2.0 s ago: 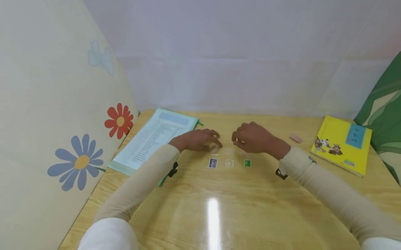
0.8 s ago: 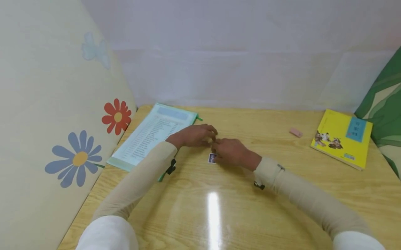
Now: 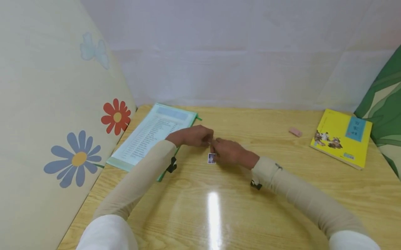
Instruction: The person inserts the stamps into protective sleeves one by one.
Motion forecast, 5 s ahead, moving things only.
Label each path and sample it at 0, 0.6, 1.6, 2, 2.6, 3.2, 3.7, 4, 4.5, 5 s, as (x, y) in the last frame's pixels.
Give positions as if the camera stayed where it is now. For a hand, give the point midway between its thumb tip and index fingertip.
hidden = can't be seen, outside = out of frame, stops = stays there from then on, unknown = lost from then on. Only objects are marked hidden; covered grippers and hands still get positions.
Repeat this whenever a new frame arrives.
dark purple stamp: (212, 158) (212, 158) (212, 145) (213, 143) (215, 144) (216, 144) (217, 142) stops
small clear plastic sleeve: (211, 145) (208, 147) (209, 144) (209, 141) (210, 139) stops
left hand: (197, 143) (196, 142) (197, 140) (197, 138) (195, 133) (197, 133) stops
right hand: (199, 154) (200, 154) (201, 143) (203, 141) (206, 140) (206, 139) stops

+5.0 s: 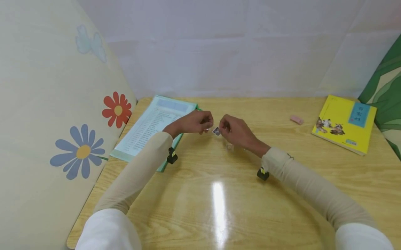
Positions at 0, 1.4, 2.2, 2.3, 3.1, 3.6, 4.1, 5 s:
dark purple stamp: (217, 131) (224, 117) (222, 114) stops
small clear plastic sleeve: (210, 128) (214, 124) (211, 124) (212, 123) stops
right hand: (207, 128) (215, 115) (215, 113) stops

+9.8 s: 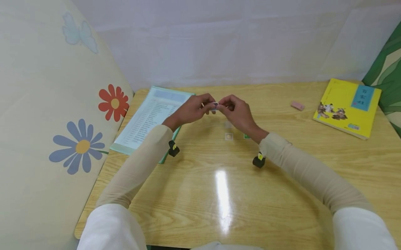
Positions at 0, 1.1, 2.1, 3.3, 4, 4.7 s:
dark purple stamp: (214, 106) (212, 108) (209, 130) (205, 137) stops
small clear plastic sleeve: (212, 106) (212, 108) (209, 130) (205, 137) stops
left hand: (203, 107) (201, 108) (199, 108) (213, 117) (216, 121) (217, 124)
right hand: (206, 105) (203, 109) (200, 124) (215, 133) stops

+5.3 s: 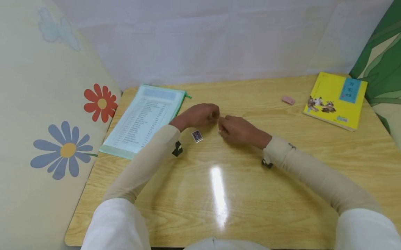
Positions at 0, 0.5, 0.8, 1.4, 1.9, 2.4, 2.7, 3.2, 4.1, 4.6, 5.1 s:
pale pinkish stamp: (221, 133) (221, 121) (225, 115) (222, 113) (222, 111) (222, 111) (223, 111) (221, 111) (227, 106) (224, 102) (222, 101)
small clear plastic sleeve: (217, 122) (216, 119) (214, 117) (215, 113) (216, 111) stops
left hand: (204, 120) (203, 119) (204, 118) (205, 113) (206, 111) (206, 114) (205, 112) (205, 108) (206, 109) stops
right hand: (208, 130) (209, 120) (211, 113) (209, 112) (209, 110) (208, 110) (209, 109) (208, 111) (212, 104) (209, 102) (207, 102)

